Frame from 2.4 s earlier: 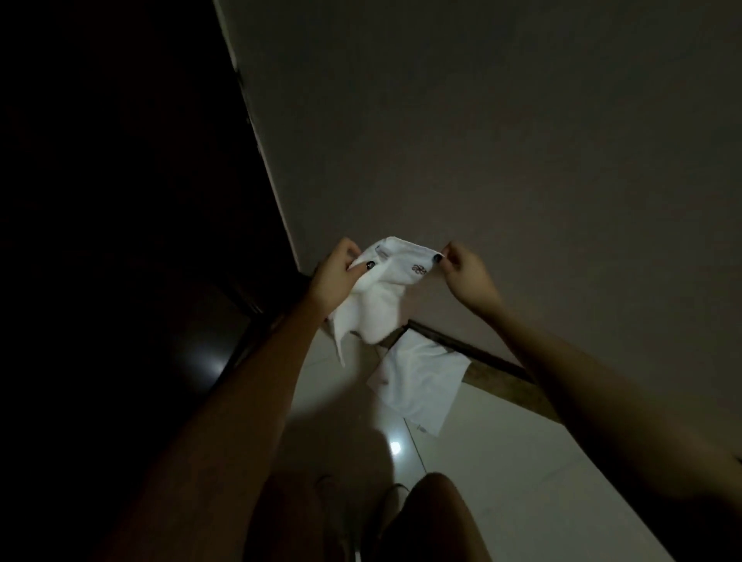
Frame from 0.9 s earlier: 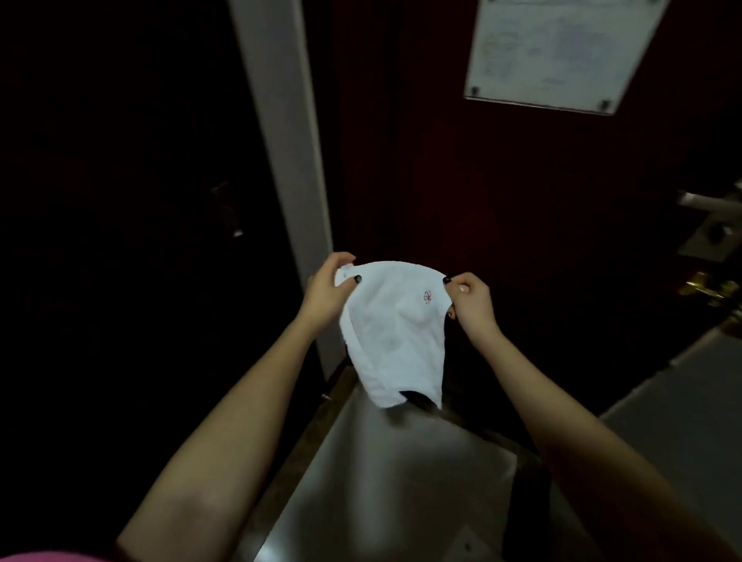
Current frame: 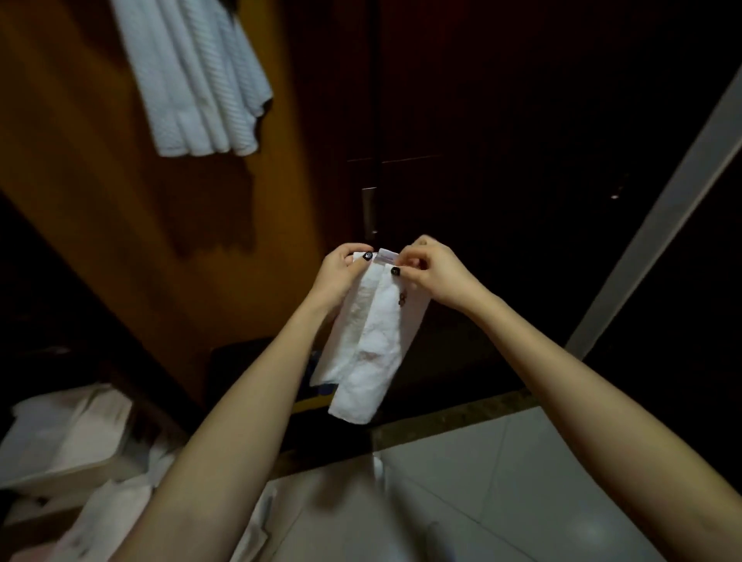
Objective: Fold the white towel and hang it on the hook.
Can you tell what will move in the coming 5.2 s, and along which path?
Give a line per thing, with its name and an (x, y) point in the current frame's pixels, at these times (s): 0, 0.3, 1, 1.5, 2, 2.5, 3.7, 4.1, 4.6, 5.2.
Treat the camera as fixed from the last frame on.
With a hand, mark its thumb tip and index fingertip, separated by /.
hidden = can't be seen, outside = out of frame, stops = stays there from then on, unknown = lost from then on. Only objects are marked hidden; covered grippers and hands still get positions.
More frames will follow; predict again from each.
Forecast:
small white towel with red flower: (373, 334) (287, 335) (232, 270) (236, 247) (232, 240) (238, 243) (245, 242) (227, 243) (228, 247) (237, 242)
left hand: (373, 259)/(374, 251) (268, 269)/(271, 262) (224, 231)/(223, 228) (209, 212)/(211, 211) (200, 209)/(196, 209) (201, 205)/(203, 199) (220, 205)/(215, 177) (212, 192)/(205, 172) (217, 191)/(210, 170) (216, 201)/(210, 185)
right hand: (395, 269)/(394, 271) (288, 273)/(287, 279) (222, 218)/(226, 225) (256, 219)/(271, 225) (244, 203)/(258, 202) (245, 197)/(251, 197) (223, 196)/(235, 198) (229, 191)/(227, 190) (233, 195)/(235, 195) (239, 192)/(240, 194)

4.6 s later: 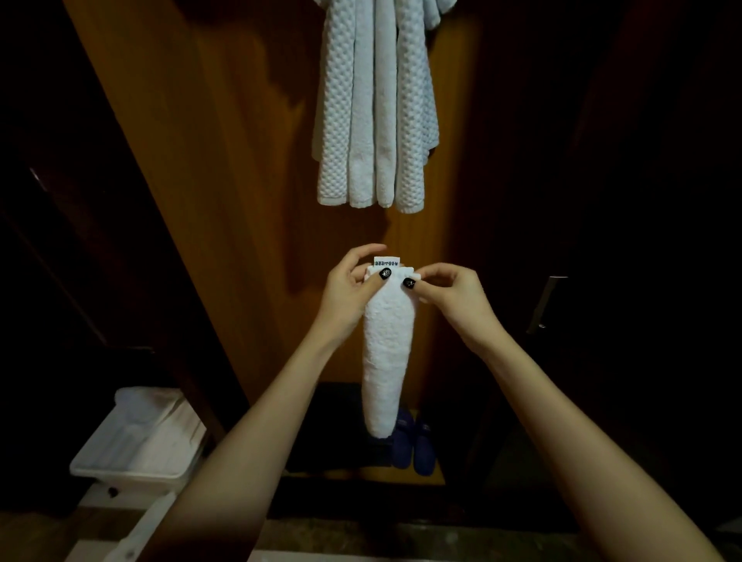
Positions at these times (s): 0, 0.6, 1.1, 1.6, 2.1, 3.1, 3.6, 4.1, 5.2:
small white towel with red flower: (387, 348) (400, 343) (435, 349) (412, 311) (400, 272) (376, 268) (382, 273) (376, 270) (414, 149)
left hand: (389, 273)/(387, 246) (383, 284)/(384, 267) (404, 290)/(396, 282) (417, 263)/(424, 241) (393, 207)/(383, 194) (342, 197)/(337, 191) (328, 204)/(331, 197) (352, 207)/(339, 197) (329, 125)/(320, 106)
right hand: (406, 280)/(409, 281) (415, 278)/(415, 279) (429, 276)/(432, 279) (430, 219)/(444, 206) (423, 255)/(423, 274) (409, 293)/(416, 323) (428, 287)/(429, 286) (394, 314)/(425, 336) (493, 159)/(484, 159)

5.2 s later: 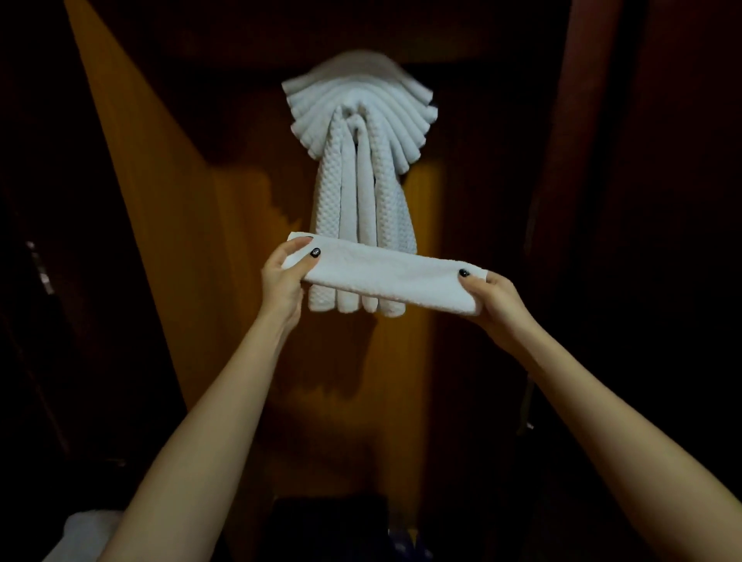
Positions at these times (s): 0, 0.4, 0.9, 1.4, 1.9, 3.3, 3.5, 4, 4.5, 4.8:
small white towel with red flower: (388, 275) (377, 158) (355, 39) (356, 45) (355, 48) (364, 72) hidden hidden hidden hidden
left hand: (318, 253)/(311, 239) (297, 167)/(300, 147) (294, 50)/(289, 31) (313, 52)/(307, 49) (322, 53)/(317, 63) (463, 341)/(464, 308) (572, 479)/(585, 431) outside unknown
right hand: (457, 278)/(451, 276) (472, 157)/(450, 147) (428, 34)/(423, 19) (418, 50)/(416, 42) (402, 44)/(410, 77) (506, 353)/(513, 323) (629, 518)/(644, 481) unknown

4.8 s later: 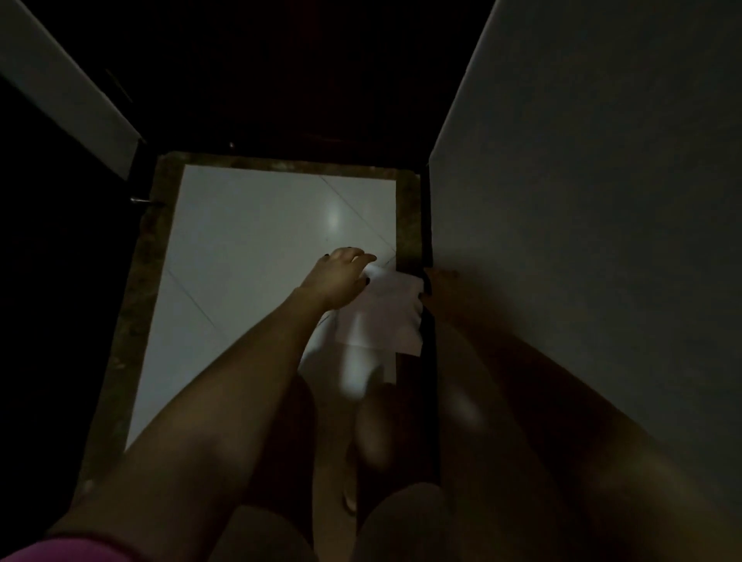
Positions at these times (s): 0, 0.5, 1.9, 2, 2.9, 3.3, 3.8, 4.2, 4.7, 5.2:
left hand: (365, 277)/(371, 252) (367, 274)/(356, 261) unknown
right hand: (420, 293)/(427, 270) (391, 274)/(404, 264) outside unknown

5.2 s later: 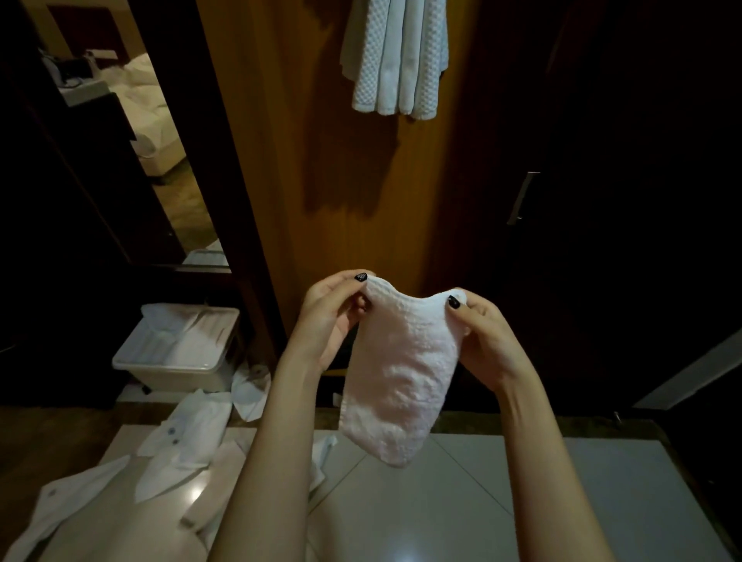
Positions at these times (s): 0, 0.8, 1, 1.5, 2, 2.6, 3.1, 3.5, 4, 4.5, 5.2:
small white towel with red flower: (401, 373) (396, 370) (400, 363) (398, 361) (395, 366) (393, 364) (412, 351) (409, 362) (410, 340) (410, 277) (396, 297)
left hand: (363, 279)/(375, 275) (396, 297)/(388, 296) (370, 280)/(395, 298) (381, 312)/(371, 275) (371, 302)/(375, 280) (376, 307)/(374, 298) (389, 301)/(389, 294) (394, 301)/(395, 288) (406, 290)/(418, 268) (391, 211)/(390, 194) (356, 171)/(376, 180)
right hand: (441, 299)/(429, 311) (397, 324)/(406, 318) (390, 316)/(399, 313) (397, 292)/(408, 295) (400, 301)/(401, 302) (403, 307)/(400, 307) (408, 296)/(407, 291) (419, 294)/(413, 294) (432, 264)/(440, 276) (447, 268)/(439, 260) (420, 282)/(442, 323)

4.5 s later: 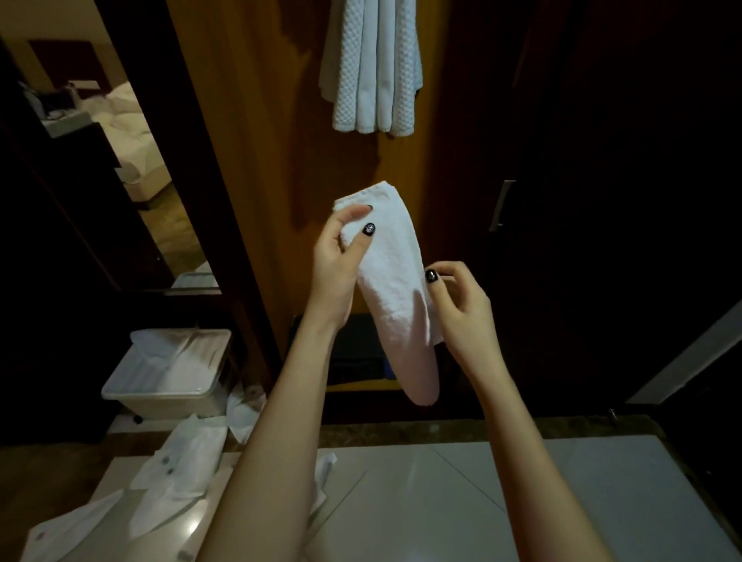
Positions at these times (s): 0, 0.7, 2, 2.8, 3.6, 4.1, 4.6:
small white towel with red flower: (394, 287) (382, 307) (438, 332) (380, 310) (439, 328) (418, 319) (439, 344)
left hand: (372, 225)/(371, 210) (337, 190)/(358, 197) (399, 305)/(398, 316) (346, 292)/(337, 298) (420, 284)/(415, 290) (412, 256)/(415, 248) (405, 275)/(394, 271)
right hand: (429, 276)/(421, 269) (404, 291)/(429, 329) (416, 281)/(419, 293) (441, 275)/(451, 287) (417, 258)/(428, 264) (446, 262)/(451, 271) (450, 280)/(458, 275)

